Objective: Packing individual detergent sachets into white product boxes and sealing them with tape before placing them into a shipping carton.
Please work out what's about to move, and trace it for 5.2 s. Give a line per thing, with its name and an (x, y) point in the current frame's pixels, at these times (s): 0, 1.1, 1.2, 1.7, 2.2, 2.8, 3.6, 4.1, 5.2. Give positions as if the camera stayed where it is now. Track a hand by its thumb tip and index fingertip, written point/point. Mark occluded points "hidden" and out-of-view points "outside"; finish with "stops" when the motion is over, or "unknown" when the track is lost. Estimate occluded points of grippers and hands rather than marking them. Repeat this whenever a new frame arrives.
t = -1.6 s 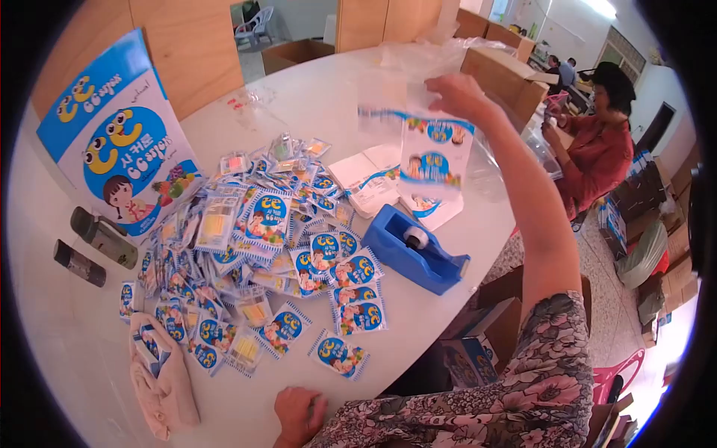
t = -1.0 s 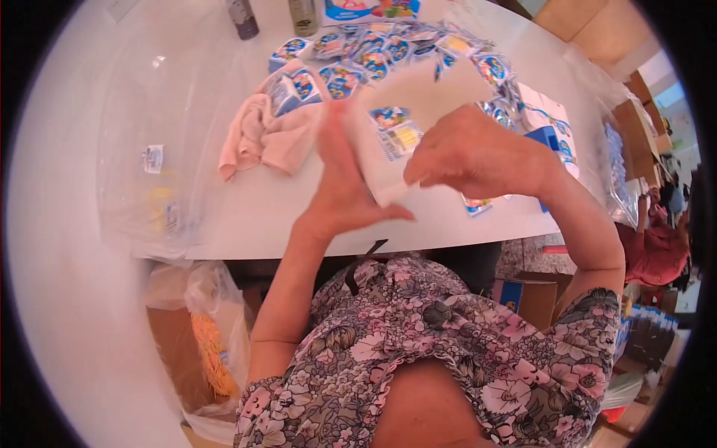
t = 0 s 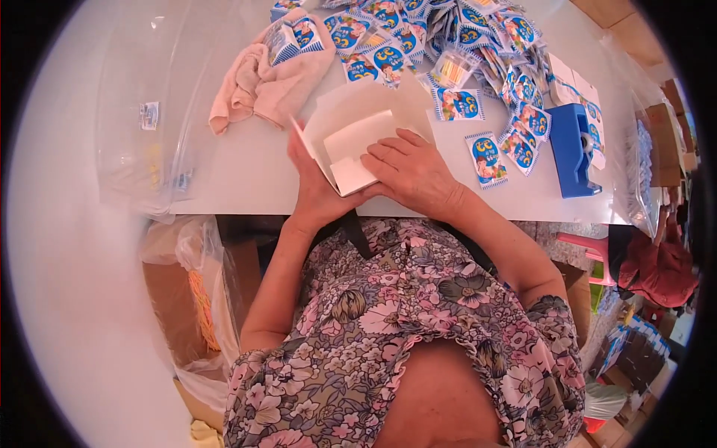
white and blue product box: (361, 140) (379, 148) (378, 150) (381, 156) (394, 156) (408, 165) (340, 111) (347, 126) (366, 84)
left hand: (376, 192)/(301, 124) (351, 153)/(349, 125) (350, 143)/(348, 112) (355, 147)/(340, 114) (383, 172)/(345, 117) (390, 195)/(334, 105) (343, 182)/(358, 163) (357, 190)/(303, 128) (308, 119)/(370, 113)
right hand: (373, 188)/(365, 160) (382, 133)/(369, 99) (377, 128)/(367, 95) (381, 137)/(375, 109) (388, 151)/(383, 124) (414, 149)/(408, 116) (368, 137)/(365, 138) (370, 159)/(340, 134) (386, 126)/(409, 111)

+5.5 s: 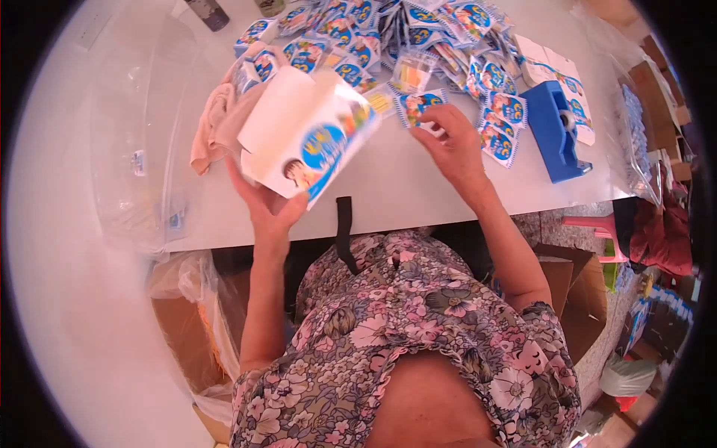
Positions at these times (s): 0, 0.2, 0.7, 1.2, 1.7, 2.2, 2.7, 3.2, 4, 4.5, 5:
white and blue product box: (305, 134) (294, 159) (251, 164) stops
stack of blue and white sachets: hidden hidden hidden (425, 186) (453, 189) (453, 185) (427, 186) (400, 181) (400, 177) stops
left hand: (301, 192)/(251, 151) (299, 215)/(239, 169) (287, 232)/(258, 217) (420, 191)/(421, 164) (436, 192)/(442, 179) (436, 197)/(443, 180) (409, 198)/(411, 177) (387, 192)/(384, 164) (394, 195)/(389, 161) (398, 190)/(387, 163) (399, 196)/(391, 154)
right hand: (413, 138)/(423, 121) (460, 166)/(471, 144) (452, 146)/(448, 112) (446, 185)/(443, 167) (473, 170)/(472, 156) (502, 131)/(498, 119) (431, 159)/(424, 147) (401, 127)/(412, 129) (358, 92)/(367, 88) (393, 124)/(397, 116) (347, 102)/(357, 100)

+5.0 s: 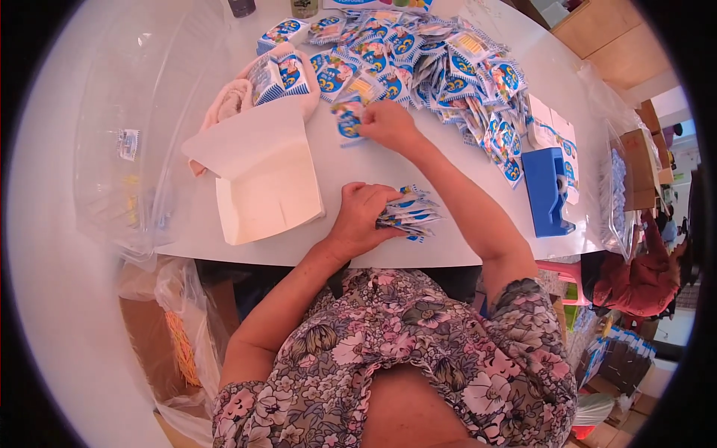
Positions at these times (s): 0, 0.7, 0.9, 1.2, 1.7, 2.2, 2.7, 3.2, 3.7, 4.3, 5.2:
stack of blue and white sachets: (407, 212) (407, 212) (404, 214) (409, 213) (411, 213) (410, 218) (436, 222) (438, 224) stops
left hand: (399, 234)/(401, 193) (402, 235)/(396, 195) (401, 229)/(395, 193) (399, 234)/(397, 198) (398, 235)/(401, 196) (394, 240)/(397, 200) (419, 241)/(432, 202) (422, 241)/(434, 200) (421, 240)/(436, 200) (421, 243)/(441, 209) (425, 243)/(443, 210)
right hand: (361, 130)/(371, 129) (414, 115)/(419, 116) (411, 175)/(415, 176) (366, 93)/(378, 91) (354, 106)/(364, 97) (465, 164)/(466, 152) (489, 147)/(497, 146) (492, 165)/(492, 156) (488, 154)/(494, 144) (503, 177)/(505, 169) (489, 162)/(488, 153)

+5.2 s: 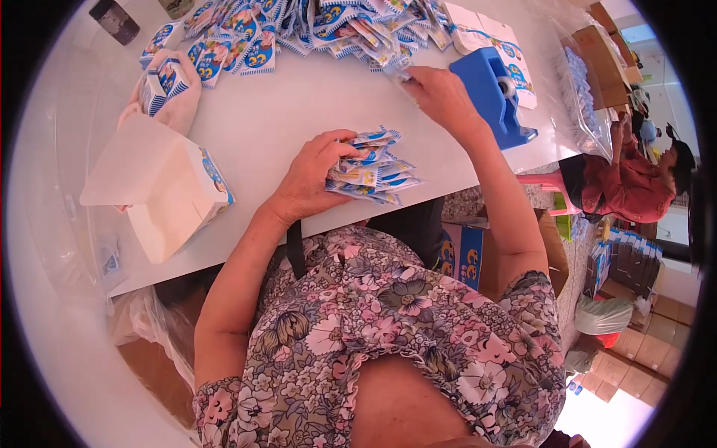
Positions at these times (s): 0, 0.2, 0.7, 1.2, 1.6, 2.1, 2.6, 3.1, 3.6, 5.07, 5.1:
white and blue product box: (166, 193) (166, 193) (166, 193) (166, 193) (166, 193) (166, 193) (166, 193) (166, 193) (167, 189) (198, 163) (195, 164)
stack of blue and white sachets: (370, 167) (369, 170) (360, 145) (352, 131) (344, 134) (344, 133) (342, 131) (346, 137) (370, 131) (224, 164) (222, 164)
left hand: (357, 195)/(363, 153) (358, 195)/(355, 151) (346, 180)/(307, 95) (360, 179)/(324, 97) (364, 173)/(310, 103) (370, 181)/(314, 109) (368, 179)/(318, 109) (342, 191)/(262, 141) (199, 242)/(127, 188) (247, 190)/(161, 185) (246, 191)/(160, 186)
right hand: (413, 85)/(409, 75) (360, 130)/(367, 114) (365, 174)/(364, 124) (364, 181)/(382, 95) (341, 189)/(352, 96) (341, 204)/(361, 91) (342, 189)/(363, 92) (343, 182)/(334, 125) (382, 160)/(374, 110) (229, 143)/(223, 130) (230, 141)/(224, 128)

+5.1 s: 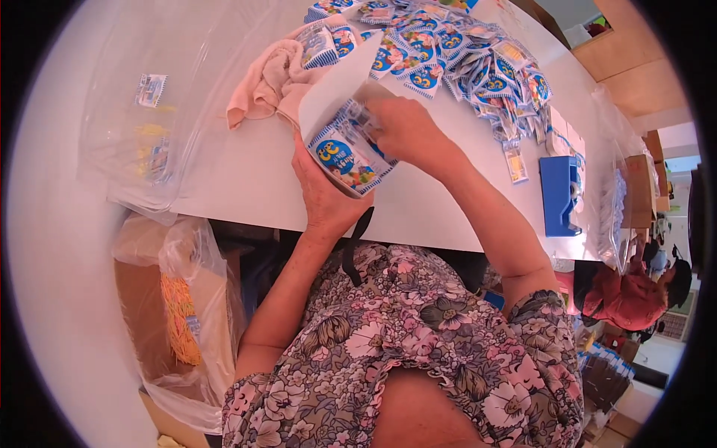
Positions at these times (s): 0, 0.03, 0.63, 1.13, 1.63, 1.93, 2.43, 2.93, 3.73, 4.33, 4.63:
white and blue product box: (347, 134) (344, 134) (345, 127) (294, 137) stops
stack of blue and white sachets: (351, 149) (348, 148) (352, 139) (307, 149) stops
stack of blue and white sachets: hidden hidden hidden hidden (433, 165) (434, 179) (462, 159) (465, 179) (425, 202) (421, 215) (402, 238)
left hand: (370, 182)/(297, 131) (369, 182)/(296, 132) (357, 181)/(285, 139) (312, 190)/(234, 155) (311, 217)/(263, 193) (366, 292)/(368, 278) (404, 184)/(400, 165) (390, 273)/(396, 257) (405, 206)/(411, 186) (403, 216)/(417, 211) (392, 237)/(398, 227)
right hand: (369, 134)/(367, 120) (371, 132)/(369, 119) (336, 166)/(321, 151) (370, 55)/(367, 40) (439, 167)/(434, 138) (455, 196)/(445, 174) (466, 181)/(464, 172) (478, 175)/(467, 164) (438, 174)/(445, 154) (441, 192)/(435, 183) (410, 188)/(413, 182)

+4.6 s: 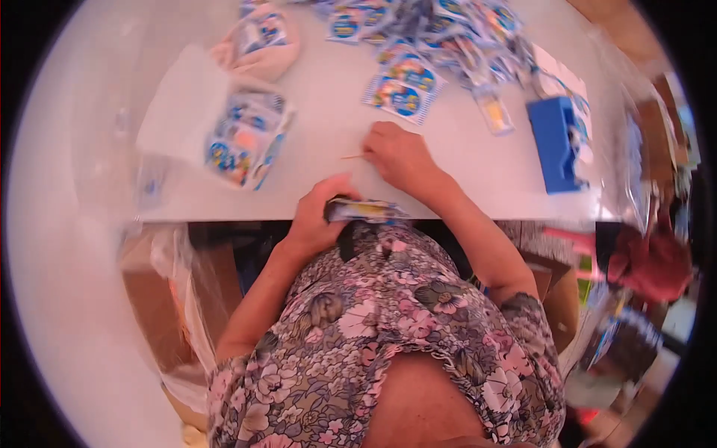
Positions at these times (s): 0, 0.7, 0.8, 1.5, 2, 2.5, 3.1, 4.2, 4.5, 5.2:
stack of blue and white sachets: (367, 211) (393, 192) (391, 203) (406, 153) (403, 151) (398, 146) (438, 159) stops
left hand: (358, 210)/(360, 200) (379, 201)/(380, 183) (372, 205)/(375, 193) (389, 157)/(395, 142) (389, 158)/(391, 143) (388, 158)/(389, 134) (426, 174)/(429, 147) (427, 176)/(437, 144) (431, 169)/(435, 134) (429, 172)/(438, 138)
right hand: (378, 156)/(380, 149) (329, 121)/(319, 110) (395, 108)/(393, 98) (422, 120)/(424, 109) (434, 97)/(439, 85) (418, 83)/(424, 70) (495, 129)/(503, 122) (469, 97)/(471, 91) (471, 123)/(469, 112) (489, 111)/(487, 106)

